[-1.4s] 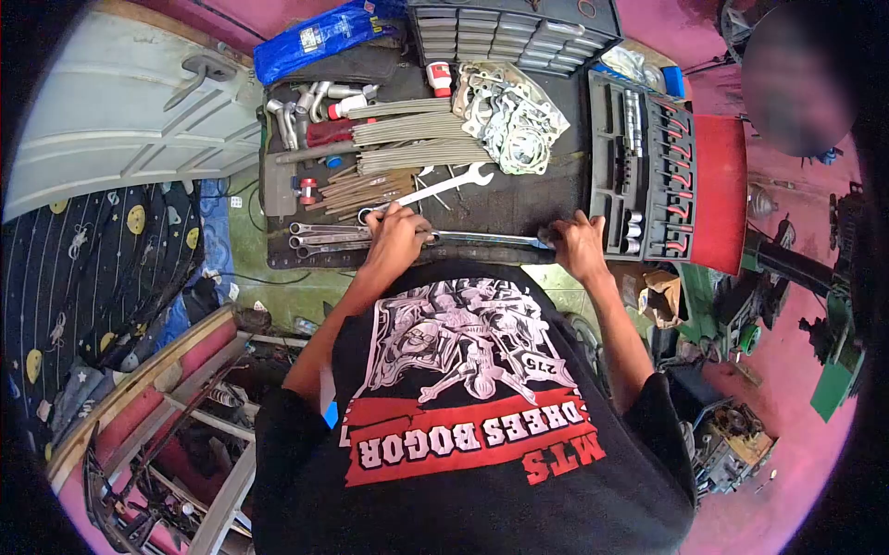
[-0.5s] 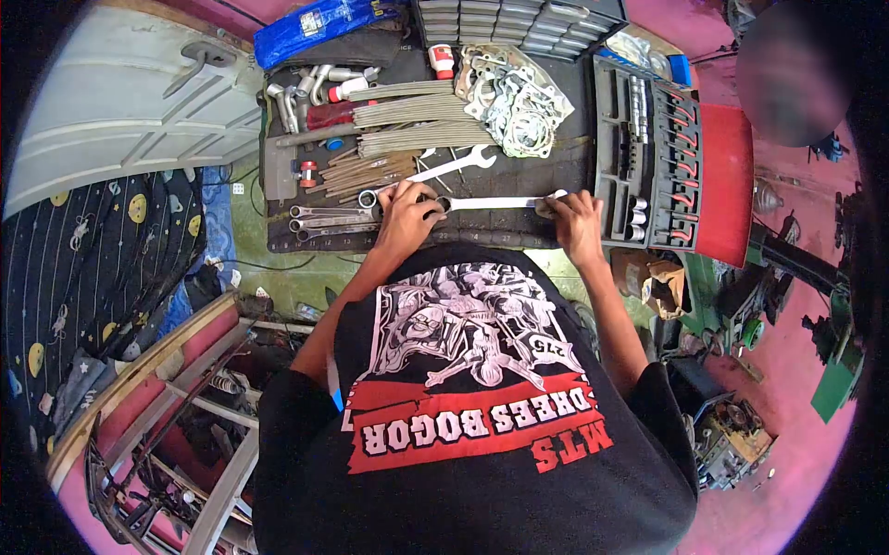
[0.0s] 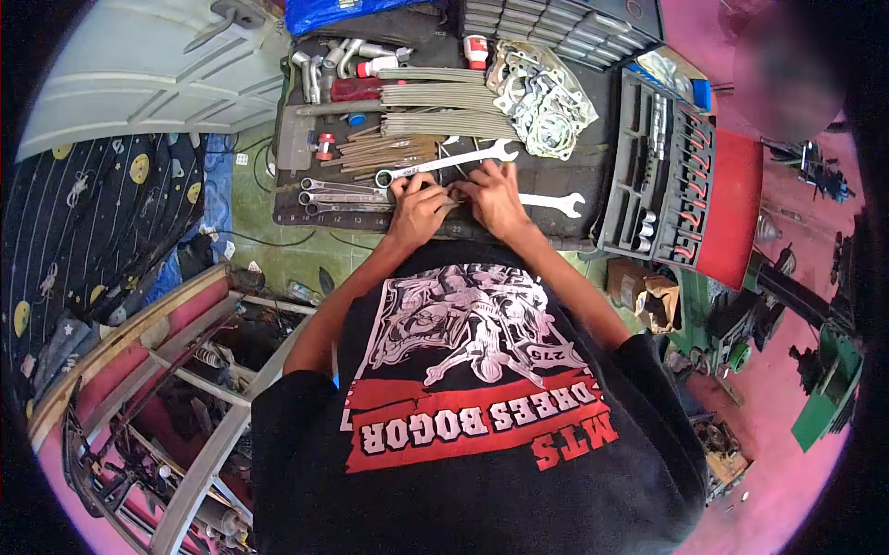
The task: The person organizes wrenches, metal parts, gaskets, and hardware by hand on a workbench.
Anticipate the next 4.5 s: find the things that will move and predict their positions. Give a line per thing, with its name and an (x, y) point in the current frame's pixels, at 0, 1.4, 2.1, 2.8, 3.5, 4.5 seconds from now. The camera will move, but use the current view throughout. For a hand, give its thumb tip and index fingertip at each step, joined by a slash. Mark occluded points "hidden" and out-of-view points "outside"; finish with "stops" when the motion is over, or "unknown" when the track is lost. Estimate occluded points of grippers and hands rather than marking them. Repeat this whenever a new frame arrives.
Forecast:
large silver combination wrench: (525, 200) (527, 200) (519, 200) (526, 191) (525, 125) hidden
small brown rag: (460, 198) (483, 202) (577, 208) (569, 202) stops
left hand: (450, 207)/(453, 200) (450, 208)/(457, 200) (452, 208)/(457, 200) (462, 190)/(466, 183) (503, 129)/(520, 113) unknown
right hand: (475, 199)/(457, 183) (501, 209)/(486, 197) (590, 223)/(578, 204) (493, 200)/(484, 176) (534, 139)/(531, 121) unknown

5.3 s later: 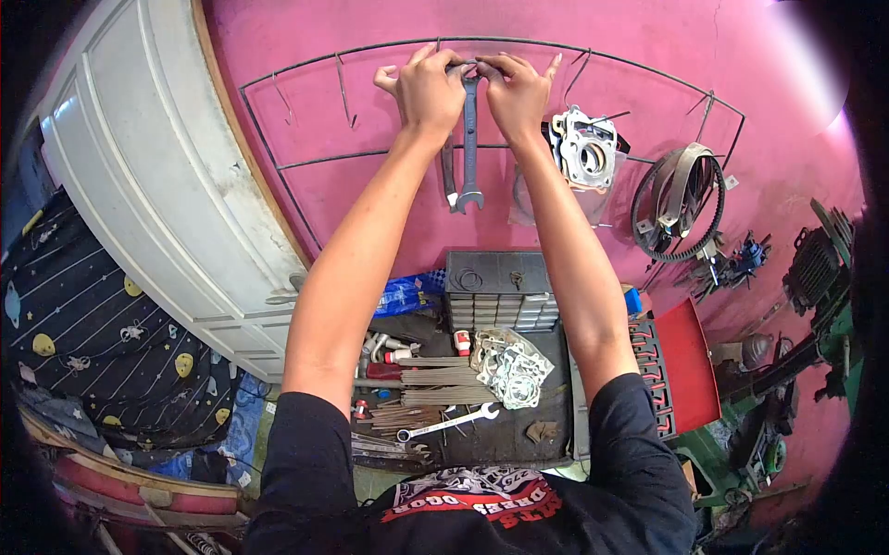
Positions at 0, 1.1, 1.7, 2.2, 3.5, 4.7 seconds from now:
large silver combination wrench: (471, 139) (446, 165) hidden hidden hidden hidden
flat steel wrench with ring end: (385, 448) (385, 448) (385, 448) (385, 448) (385, 448) (365, 449)
left hand: (466, 65)/(461, 61) (435, 99)/(436, 96) (390, 326)/(393, 317) (373, 439)/(374, 436) (348, 439)/(342, 427) (340, 442)/(342, 439)
right hand: (482, 62)/(477, 60) (445, 107)/(444, 98) (405, 325)/(403, 317) (418, 446)/(408, 439) (413, 455)/(404, 443) (378, 441)/(377, 439)

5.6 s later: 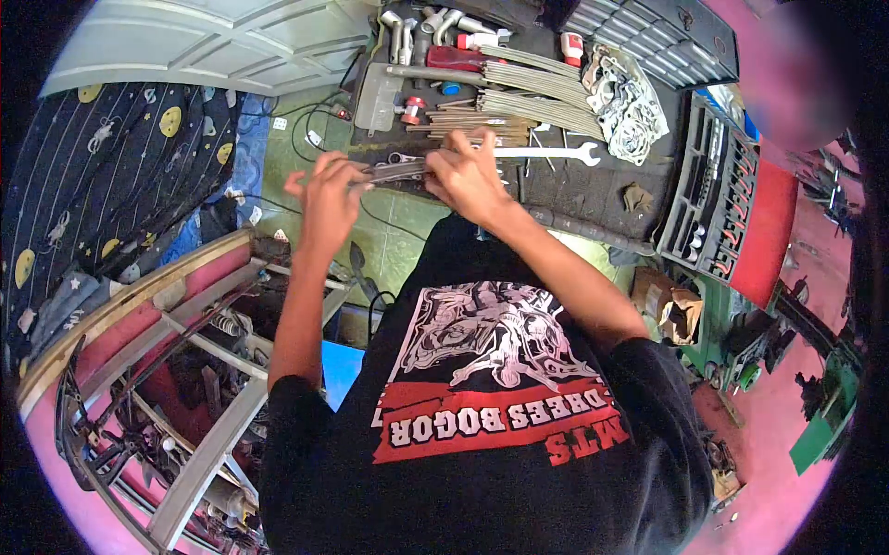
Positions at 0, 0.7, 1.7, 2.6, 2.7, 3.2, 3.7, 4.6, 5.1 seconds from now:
small brown rag: (638, 197) hidden (545, 190) (541, 193) (551, 194) (537, 194) (548, 195) (552, 194) (593, 193)
flat steel wrench with ring end: (396, 172) (570, 190) (572, 189) (573, 191) (574, 189) (574, 187) (575, 187) (579, 187) (571, 189)
left hand: (365, 187)/(364, 180) (533, 199)/(531, 192) (526, 198)/(527, 193) (525, 197)/(527, 193) (526, 198)/(527, 193) (524, 199)/(527, 193) (525, 198)/(526, 194) (526, 198)/(527, 195) (531, 198)/(534, 192)
right hand: (430, 183)/(431, 168) (600, 197)/(602, 188) (551, 203)/(541, 190) (552, 199)/(544, 194) (566, 203)/(550, 194) (552, 203)/(536, 197) (563, 203)/(552, 198) (561, 200)/(553, 194) (607, 203)/(593, 192)

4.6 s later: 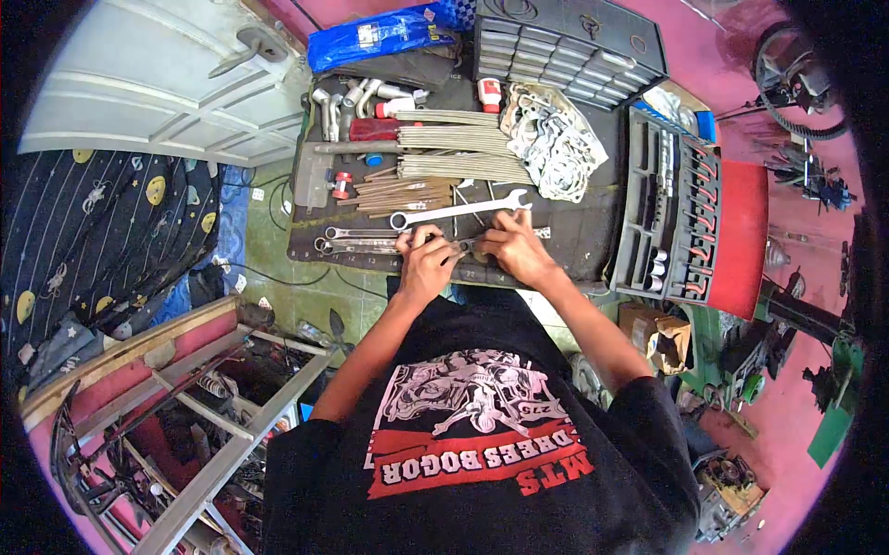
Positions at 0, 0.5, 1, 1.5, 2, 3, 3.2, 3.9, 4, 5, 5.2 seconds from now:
small brown rag: (481, 250) (527, 241) (535, 232) (539, 254) (568, 248) (497, 235) (524, 238) (556, 249) (566, 246) (569, 225) (568, 226)
flat steel wrench with ring end: (503, 239) (493, 241) (497, 241) (504, 253) (531, 238) (532, 240) (518, 238) (523, 240) (528, 241) (531, 242) (515, 239)
left hand: (456, 257)/(456, 254) (461, 257)/(463, 250) (468, 252)/(470, 237) (470, 266)/(475, 256) (500, 248)/(500, 242) (484, 248)/(486, 244) (487, 248)/(487, 242) stops
right hand: (491, 254)/(483, 249) (544, 249)/(526, 240) (545, 234)/(538, 220) (549, 264)/(541, 246) (574, 255)/(573, 241) (506, 237)/(498, 228) (536, 240)/(528, 230) (569, 254)/(564, 243) (570, 257)/(564, 247) (576, 238)/(577, 218) (526, 247)/(521, 226)

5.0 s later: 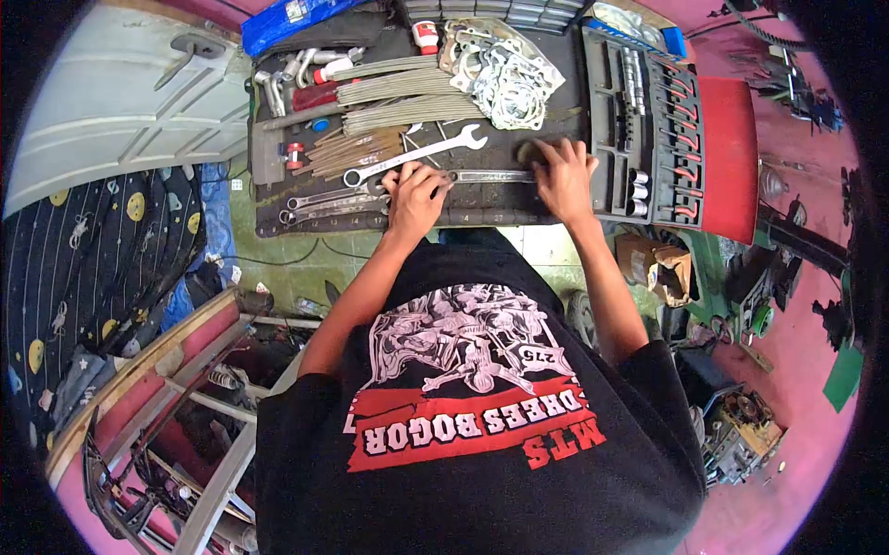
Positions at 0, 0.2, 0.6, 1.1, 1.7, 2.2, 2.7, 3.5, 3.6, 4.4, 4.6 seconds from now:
flat steel wrench with ring end: (492, 176) (476, 176) (485, 175) (459, 138) outside hidden hidden hidden hidden hidden hidden
left hand: (448, 188)/(446, 183) (448, 189)/(451, 182) (439, 183)/(447, 171) (439, 135)/(437, 120) outside unknown
right hand: (540, 166)/(537, 145) (486, 183)/(476, 162) (466, 178)/(459, 161) (458, 137)/(454, 125) outside unknown

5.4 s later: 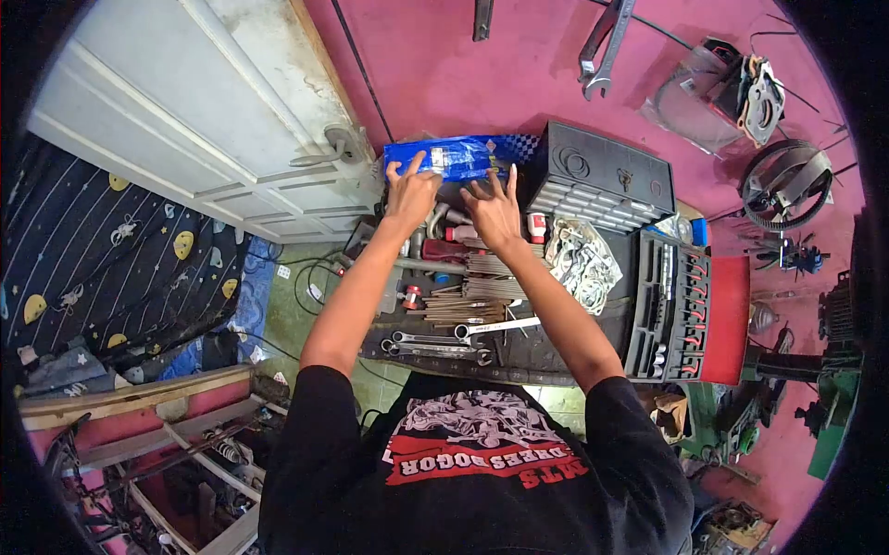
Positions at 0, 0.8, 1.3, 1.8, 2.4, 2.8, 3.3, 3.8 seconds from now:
flat dark gray pouch: (451, 196) (454, 189) (456, 201) (509, 239) (579, 257) (631, 174) (621, 158) (622, 158)
blue plastic package: (444, 157) (444, 157) (447, 158) (457, 195) (447, 214) stops
left hand: (435, 185)/(439, 180) (423, 191)/(433, 186) (418, 193)/(428, 188) (465, 238)/(475, 230) (531, 263)/(542, 255) (579, 178)/(594, 172) (579, 171)/(582, 156) (567, 162)/(552, 130)
right hand: (469, 204)/(463, 187) (477, 205)/(481, 193) (484, 223)/(483, 204) (534, 263)/(531, 235) (593, 284)/(592, 256) (648, 203)/(645, 175) (641, 186)/(637, 167) (651, 193)/(661, 170)

